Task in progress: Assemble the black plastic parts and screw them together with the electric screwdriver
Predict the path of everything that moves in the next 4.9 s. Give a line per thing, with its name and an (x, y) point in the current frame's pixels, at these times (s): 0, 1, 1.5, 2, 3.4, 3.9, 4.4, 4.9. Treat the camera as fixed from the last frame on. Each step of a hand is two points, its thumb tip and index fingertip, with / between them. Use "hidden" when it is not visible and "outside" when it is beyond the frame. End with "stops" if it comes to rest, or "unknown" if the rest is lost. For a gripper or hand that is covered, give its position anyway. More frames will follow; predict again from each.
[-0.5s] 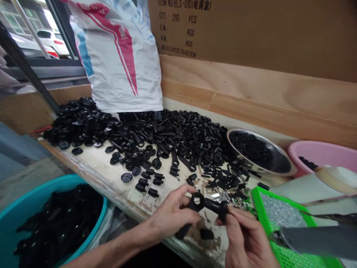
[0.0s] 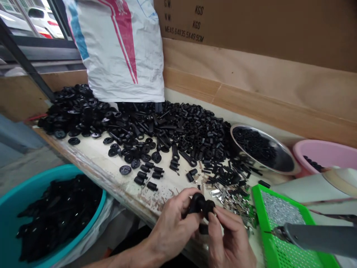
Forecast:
black plastic hub with round flange: (208, 208) (197, 203) (185, 196) (218, 229) (264, 265) (266, 264) (266, 265) (265, 261)
black plastic lever handle: (193, 208) (188, 212) (173, 213) (203, 246) hidden hidden hidden hidden
gray electric screwdriver: (322, 238) (322, 238) (322, 238) (322, 238) outside outside outside outside
short black plastic cylinder: (204, 229) (205, 229) (206, 230) (203, 201) stops
left hand: (203, 215)/(205, 196) (189, 214)/(197, 192) (187, 194)/(188, 190) (219, 224)/(220, 233) (271, 263)/outside (271, 263)/outside (269, 261)/outside (270, 258)/outside
right hand: (211, 216)/(212, 212) (200, 211)/(202, 198) (210, 237)/(206, 221) (335, 246)/outside outside outside (336, 255)/(323, 240) (317, 244)/(310, 238)

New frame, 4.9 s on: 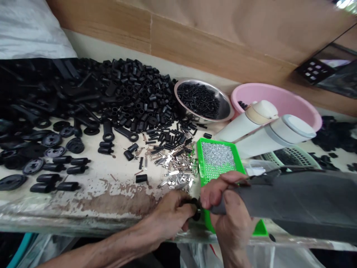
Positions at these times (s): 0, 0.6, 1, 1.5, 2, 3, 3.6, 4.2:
black plastic hub with round flange: (195, 208) (195, 205) (195, 205) (195, 203) (194, 206) (185, 196) (186, 200) (186, 203)
gray electric screwdriver: (290, 199) (320, 181) (314, 177) hidden (300, 228) hidden hidden (258, 227)
left hand: (198, 205)/(198, 213) (198, 203)/(195, 214) (199, 202)/(197, 211) (197, 202)/(194, 212) (195, 202)/(197, 212) (183, 195)/(179, 186) (188, 197)/(189, 198) (188, 200)/(191, 209)
right hand: (223, 187)/(219, 182) (256, 172)/(261, 163) (253, 169)/(255, 161) (301, 217)/(280, 182) (230, 202)/(230, 182) (254, 224)/(241, 187) (256, 225)/(244, 187) (243, 212)/(239, 180)

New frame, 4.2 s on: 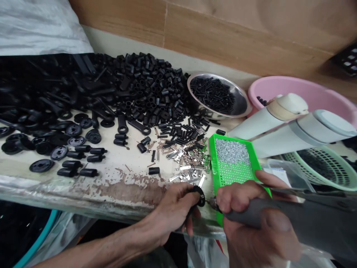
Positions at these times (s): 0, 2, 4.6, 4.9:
black plastic disc: (42, 165) (1, 178) (117, 185) (126, 192)
left hand: (201, 194)/(203, 203) (22, 176)/(38, 170) (114, 199)/(123, 175) (120, 208)/(131, 184)
right hand: (273, 207)/(265, 175) (165, 187)/(170, 176) unknown

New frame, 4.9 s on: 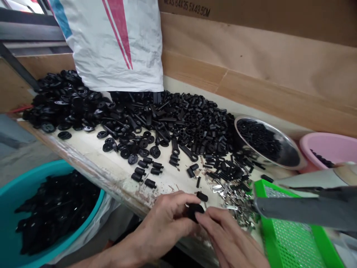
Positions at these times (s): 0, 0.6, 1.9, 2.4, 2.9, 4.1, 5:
black plastic disc: (195, 212) (198, 211) hidden (199, 217) (208, 212) (196, 204) (212, 213)
black plastic cylinder with pin: (150, 183) (150, 183) hidden (177, 202) (191, 207) (186, 216) (198, 219)
small flat metal strip: hidden (204, 214) hidden (190, 215) hidden hidden hidden
left hand: (194, 226)/(202, 206) (199, 221)/(204, 202) (150, 195)/(161, 188) (176, 210)/(179, 202) (192, 211)/(196, 208) (187, 211)/(192, 210) (205, 214)/(208, 221)
right hand: (216, 234)/(199, 216) (205, 216)/(201, 210) unknown

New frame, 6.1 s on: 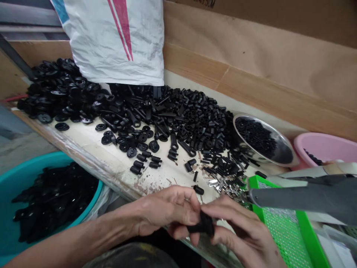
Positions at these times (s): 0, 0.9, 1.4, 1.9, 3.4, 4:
black plastic disc: (208, 224) (202, 203) (198, 207) (197, 203) (194, 201) (197, 197)
black plastic cylinder with pin: (195, 226) (192, 203) (190, 205) (188, 201) (186, 199) (189, 196)
left hand: (203, 217)/(198, 212) (190, 211)/(199, 192) (191, 218)/(196, 214) (187, 210)/(193, 200) (187, 208)/(189, 199) (185, 203)/(195, 207)
right hand: (210, 230)/(202, 211) (200, 211)/(201, 199) (195, 212)/(197, 199) (194, 209)/(198, 198) (193, 206)/(193, 193) (197, 207)/(196, 192)

